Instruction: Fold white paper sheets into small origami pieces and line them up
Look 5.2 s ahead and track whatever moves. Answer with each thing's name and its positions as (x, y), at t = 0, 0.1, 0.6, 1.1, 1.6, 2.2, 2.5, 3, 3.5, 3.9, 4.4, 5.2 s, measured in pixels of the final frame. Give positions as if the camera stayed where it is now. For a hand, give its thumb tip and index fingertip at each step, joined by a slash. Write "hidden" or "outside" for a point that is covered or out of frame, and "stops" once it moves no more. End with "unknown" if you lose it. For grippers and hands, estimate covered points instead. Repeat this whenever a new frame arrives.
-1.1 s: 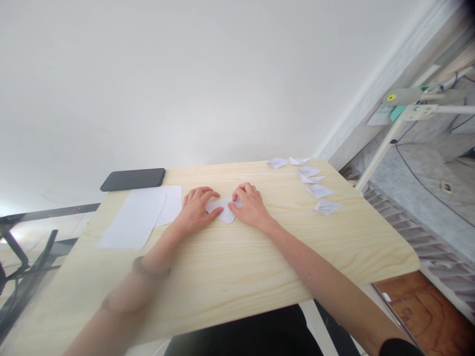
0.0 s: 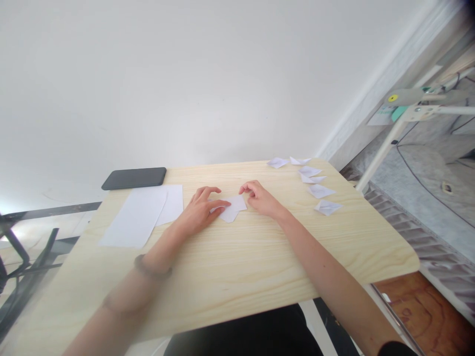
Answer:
partly folded white paper: (232, 207) (232, 207) (231, 209) (231, 208) (231, 209) (232, 208) (230, 209) (227, 206) (225, 205) (224, 197) stops
left hand: (222, 209)/(230, 206) (223, 209)/(230, 206) (223, 209)/(229, 208) (219, 212)/(224, 213) (215, 218)/(220, 220) (221, 219)/(218, 224) (223, 216)/(216, 216) (223, 214)/(221, 200) (220, 209)/(216, 186) (218, 199)/(214, 193) (217, 196)/(219, 197) (218, 209)/(223, 203)
right hand: (252, 199)/(240, 195) (247, 198)/(239, 195) (233, 201)/(236, 197) (237, 200)/(241, 191) (237, 199)/(242, 190) (238, 199)/(236, 190) (237, 201)/(232, 196) (232, 208)/(234, 200) (234, 203)/(235, 201) (234, 204)/(234, 195) (236, 199)/(234, 198) (239, 205)/(235, 200)

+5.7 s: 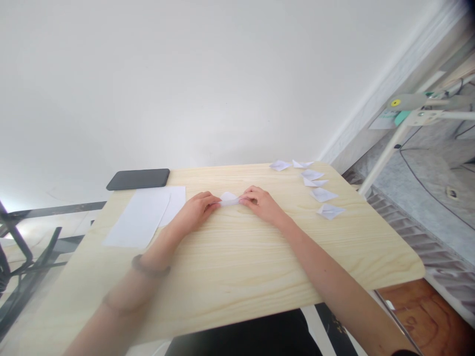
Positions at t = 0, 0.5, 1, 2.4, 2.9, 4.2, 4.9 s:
left hand: (219, 205)/(224, 205) (219, 203)/(223, 202) (219, 203)/(222, 201) (221, 205)/(222, 205) (220, 204)/(224, 201) (213, 203)/(220, 196) (213, 203)/(222, 197)
right hand: (242, 201)/(238, 202) (244, 201)/(241, 204) (243, 200)/(236, 200) (240, 205)/(235, 202) (239, 202)/(231, 200) (237, 204)/(228, 203) (250, 203)/(242, 212)

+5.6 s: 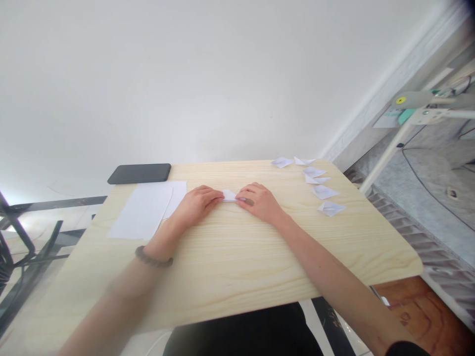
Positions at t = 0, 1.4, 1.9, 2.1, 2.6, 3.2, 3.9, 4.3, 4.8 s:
left hand: (221, 201)/(226, 199) (218, 200)/(222, 198) (220, 200)/(223, 199) (217, 198)/(220, 197) (225, 203)/(229, 201) (221, 198)/(223, 197) (220, 199)/(224, 196) (227, 202)/(229, 183) (225, 200)/(224, 190)
right hand: (240, 202)/(237, 200) (241, 198)/(237, 197) (239, 199)/(235, 199) (243, 196)/(239, 197) (235, 203)/(231, 202) (245, 195)/(241, 195) (244, 191)/(238, 188) (239, 195)/(240, 189) (235, 201)/(234, 197)

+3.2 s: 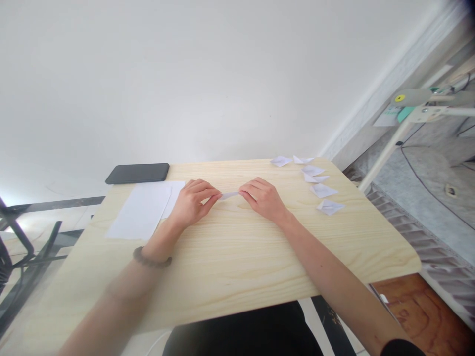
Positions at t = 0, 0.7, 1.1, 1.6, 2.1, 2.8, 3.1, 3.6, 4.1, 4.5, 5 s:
left hand: (219, 197)/(221, 197) (218, 198)/(223, 196) (225, 201)/(228, 182) (223, 200)/(223, 190) (219, 198)/(219, 196) (219, 194)/(220, 190) (222, 192)/(223, 193) (223, 197)/(224, 195) (220, 196)/(223, 191) stops
right hand: (244, 194)/(240, 194) (242, 190)/(237, 187) (237, 194)/(238, 188) (234, 200)/(232, 197) (238, 193)/(236, 191) (235, 194)/(229, 193) (236, 193)/(231, 192) (235, 195)/(229, 197) (240, 192)/(236, 186) (236, 195)/(230, 188) (236, 196)/(230, 189)

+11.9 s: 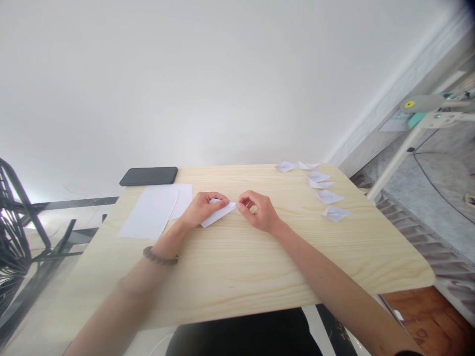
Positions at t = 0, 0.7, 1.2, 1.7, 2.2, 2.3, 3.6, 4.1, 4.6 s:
partly folded white paper: (220, 214) (219, 218) (218, 222) stops
right hand: (239, 206)/(239, 206) (239, 209)/(240, 217) stops

